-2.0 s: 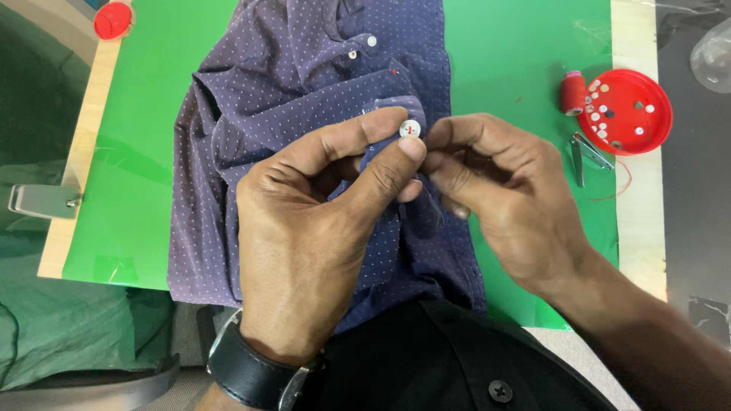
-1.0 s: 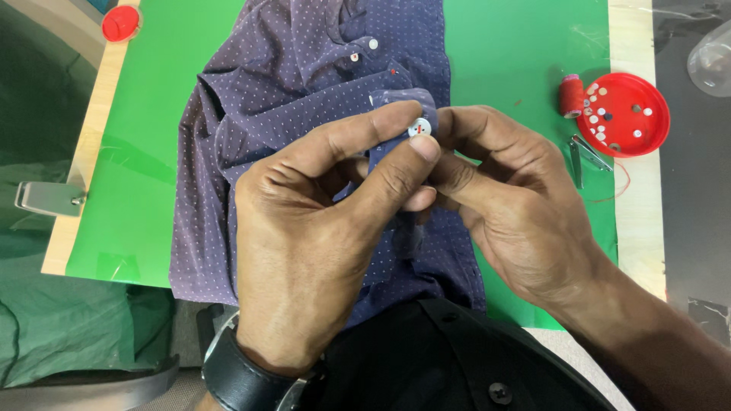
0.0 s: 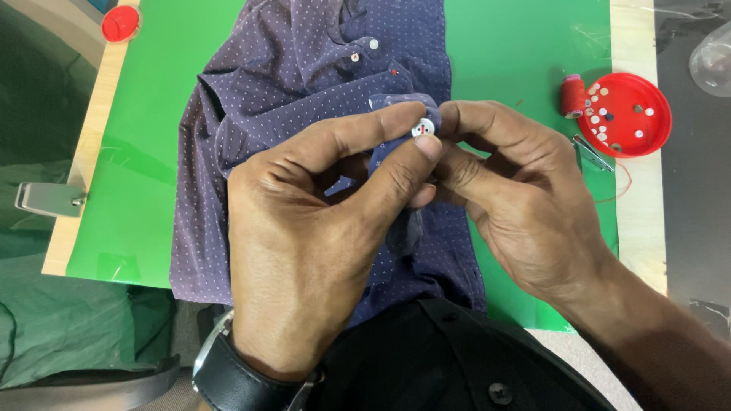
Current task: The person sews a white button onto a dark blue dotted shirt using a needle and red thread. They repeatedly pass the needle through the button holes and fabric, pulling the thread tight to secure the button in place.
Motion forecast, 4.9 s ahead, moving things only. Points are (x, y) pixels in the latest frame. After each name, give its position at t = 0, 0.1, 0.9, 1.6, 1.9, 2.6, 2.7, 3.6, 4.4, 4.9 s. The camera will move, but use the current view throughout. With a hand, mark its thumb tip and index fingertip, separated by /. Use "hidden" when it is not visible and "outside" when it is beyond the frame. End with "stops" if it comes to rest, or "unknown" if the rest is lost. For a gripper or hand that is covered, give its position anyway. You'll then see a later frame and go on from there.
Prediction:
white button: (423, 129) (424, 126) (428, 124) (432, 126) (429, 123) (433, 127) (434, 134) (430, 145) (428, 148) (417, 143)
red thread: (423, 129) (424, 126) (428, 125) (432, 127) (429, 123) (434, 128) (434, 135) (429, 146) (426, 149) (417, 143)
left hand: (429, 154)/(416, 113) (429, 152)/(418, 106) (435, 149)/(423, 105) (439, 147)/(425, 108) (437, 144)/(423, 106) (437, 154)/(425, 108) (435, 153)/(426, 113) (431, 177)/(425, 126) (426, 175)/(420, 129) (416, 173)/(407, 127)
right hand: (442, 151)/(418, 129) (447, 147)/(420, 124) (451, 143)/(420, 123) (456, 140)/(427, 116) (453, 141)/(420, 121) (458, 140)/(432, 117) (452, 142)/(427, 122) (459, 155)/(426, 134) (455, 147)/(450, 113) (468, 149)/(456, 124)

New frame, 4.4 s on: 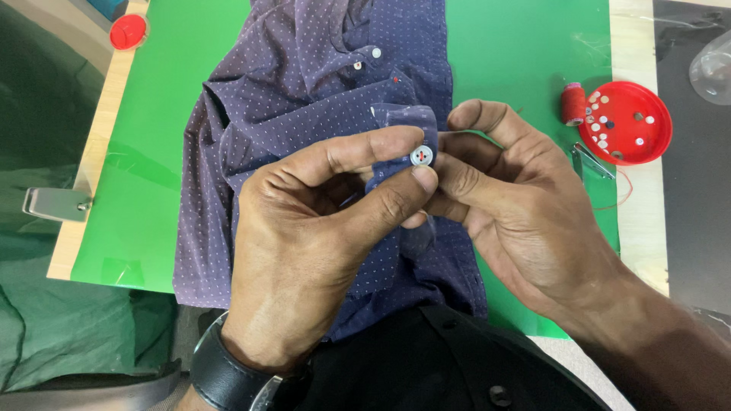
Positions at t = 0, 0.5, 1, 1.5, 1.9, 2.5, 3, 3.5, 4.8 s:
white button: (421, 156) (412, 151) (415, 153) (419, 155) (416, 151) (414, 157) (405, 155) (400, 148) (394, 148)
sewing needle: hidden (415, 150) (420, 150) (426, 149) (430, 144) (450, 143) hidden hidden (474, 199)
red thread: (421, 156) (412, 151) (415, 153) (419, 155) (417, 151) (421, 161) (464, 154) (432, 184) (448, 196)
left hand: (420, 182)/(414, 138) (410, 180)/(403, 136) (413, 181)/(410, 142) (420, 181)/(411, 140) (416, 179)/(408, 137) (414, 184)/(409, 144) (407, 181)/(399, 142) (403, 176)/(391, 135) (397, 177)/(387, 131)
right hand: (449, 155)/(444, 122) (462, 157)/(449, 133) (419, 171)/(425, 145) (465, 156)/(450, 129) (466, 143)/(460, 120) (508, 119)/(473, 117) (565, 93)/(533, 102) (488, 138)/(458, 131) (505, 235)/(490, 230)

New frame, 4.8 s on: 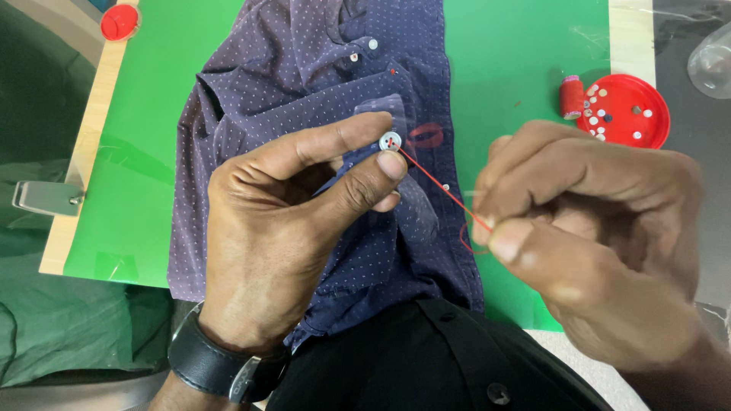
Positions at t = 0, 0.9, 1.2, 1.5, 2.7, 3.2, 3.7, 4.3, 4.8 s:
dark blue dotted shirt: (323, 118) (325, 118) (326, 117) (324, 116) (323, 116) (323, 113) (321, 114) (321, 111) (315, 99)
white button: (391, 143) (403, 148) (389, 144) (392, 141) (383, 135) (388, 133) (381, 132) (375, 128) (372, 119)
sewing needle: (472, 194) (443, 218) (434, 225) hidden hidden hidden hidden (472, 121) (436, 125)
red thread: (445, 191) (430, 143) (417, 209) (410, 180) (408, 152) (406, 163) (404, 174) (427, 199) (379, 156)
left hand: (393, 172)/(383, 125) (405, 177)/(398, 130) (395, 172)/(385, 126) (394, 173)/(381, 127) (388, 160)/(374, 119) (392, 161)/(378, 114) (388, 158)/(371, 116) (386, 161)/(364, 107) (359, 149)/(351, 90)
right hand: (502, 231)/(487, 226) (440, 158)/(430, 153) (468, 247)/(445, 241) (486, 160)/(449, 172) (439, 167)/(429, 162) (419, 145)/(415, 146) (432, 193)/(428, 183) (501, 127)/(452, 106) (464, 129)/(423, 137)

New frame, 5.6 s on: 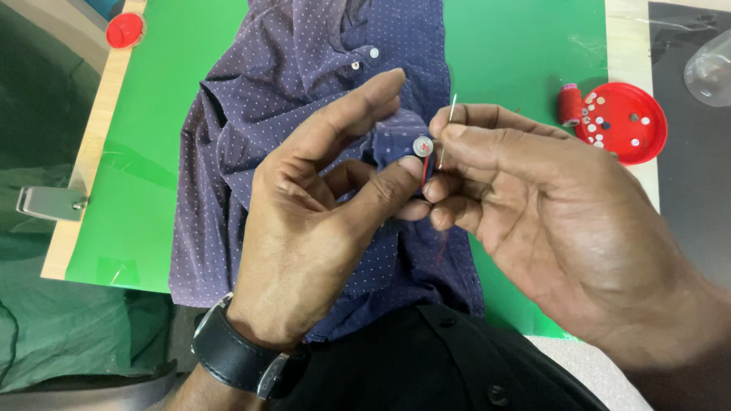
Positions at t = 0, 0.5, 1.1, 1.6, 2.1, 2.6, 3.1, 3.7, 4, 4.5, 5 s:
dark blue dotted shirt: (316, 100) (314, 101) (323, 129) (322, 130) (318, 118) (317, 108) (315, 109) (314, 105) (314, 101) (321, 103) (323, 105)
white button: (423, 146) (432, 150) (449, 172) (439, 172) (421, 149) (415, 137) (414, 139) (418, 142) (415, 143) (409, 141) (410, 134)
sewing needle: (448, 129) (470, 112) (484, 104) (498, 96) (474, 110) (418, 154) (422, 155) (426, 150) (420, 149) (411, 149) (409, 148)
red thread: (427, 174) (430, 174) (448, 188) (439, 188) (430, 172) (424, 149) (424, 158) (426, 188) (420, 177) (410, 170) (408, 163)
left hand: (411, 172)/(389, 82) (421, 174)/(416, 107) (434, 202)/(450, 138) (442, 205)/(446, 141) (427, 188)/(394, 92) (425, 167)/(387, 69) (418, 172)/(388, 73) (406, 174)/(401, 84) (384, 149)/(388, 81) (390, 141)/(375, 88) (395, 136)/(383, 126)
right hand: (470, 128)/(437, 137) (489, 117)/(457, 126) (505, 110)/(480, 116) (490, 107)/(466, 123) (492, 110)/(473, 127) (452, 159)/(448, 157) (457, 152)/(437, 173) (454, 150)/(438, 164) (454, 149)/(456, 145) (444, 150)/(459, 142) (438, 149)/(456, 148)

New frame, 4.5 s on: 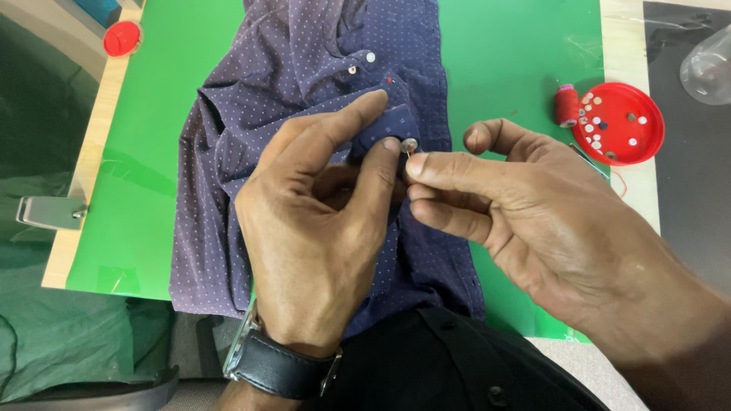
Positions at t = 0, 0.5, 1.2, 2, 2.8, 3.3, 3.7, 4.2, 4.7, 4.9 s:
dark blue dotted shirt: (320, 108) (321, 110) (315, 104) (324, 127) (317, 104) (317, 101) (324, 126) (330, 124) (332, 122) (336, 121)
white button: (409, 146) (409, 139) (404, 140) (413, 138) (422, 143) (430, 141) (426, 138) (432, 143) (445, 141) (441, 144)
sewing needle: (410, 154) (408, 152) (404, 150) (414, 147) (412, 153) (447, 127) hidden hidden hidden hidden
red thread: (409, 175) (407, 168) (403, 157) (421, 165) (430, 178) (447, 178) (437, 171) (440, 166) (452, 164) (450, 166)
left hand: (390, 147)/(374, 93) (395, 142)/(382, 131) (380, 135)/(372, 123) (394, 143)/(359, 102) (389, 134)/(382, 112) (407, 143)/(394, 112) (404, 134)/(367, 100) (407, 138)/(358, 105) (422, 136)/(377, 94) (427, 131)/(392, 93)
right hand: (443, 154)/(458, 146) (437, 154)/(455, 152) (433, 157)/(455, 158) (468, 139)/(444, 143) (442, 123)/(417, 134) (466, 111)/(447, 121) (519, 87)/(517, 109) (462, 150)/(456, 109) (472, 139)/(451, 137) (491, 131)/(450, 145)

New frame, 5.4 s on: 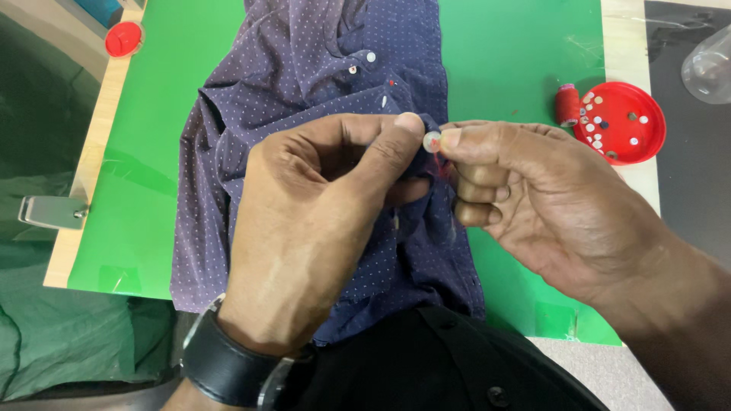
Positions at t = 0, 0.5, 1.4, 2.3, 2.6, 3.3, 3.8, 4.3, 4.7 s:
dark blue dotted shirt: (323, 108) (327, 110) (333, 100) (332, 100) (334, 100) (366, 233) stops
white button: (433, 142) (424, 133) (432, 144) (430, 128) (438, 129) (447, 129) (447, 124) (448, 135) (454, 132)
red thread: (441, 163) (429, 160) (438, 157) (442, 144) (448, 146) (428, 128) (443, 121) (446, 134) (453, 131)
left hand: (412, 124)/(424, 136) (402, 129)/(416, 136) (419, 134)/(413, 128) (395, 131)/(411, 112) (400, 129)/(417, 109) (405, 130)/(426, 115) (406, 125)/(420, 106) (414, 140)/(419, 90) (419, 141)/(410, 74)
right hand: (462, 135)/(487, 179) (450, 173)/(430, 168) (474, 140)/(460, 145) (446, 159)/(429, 158) (462, 155)/(455, 144) (476, 133)/(446, 135) (485, 142)/(442, 132) (478, 133)/(431, 128) (478, 131)/(426, 127)

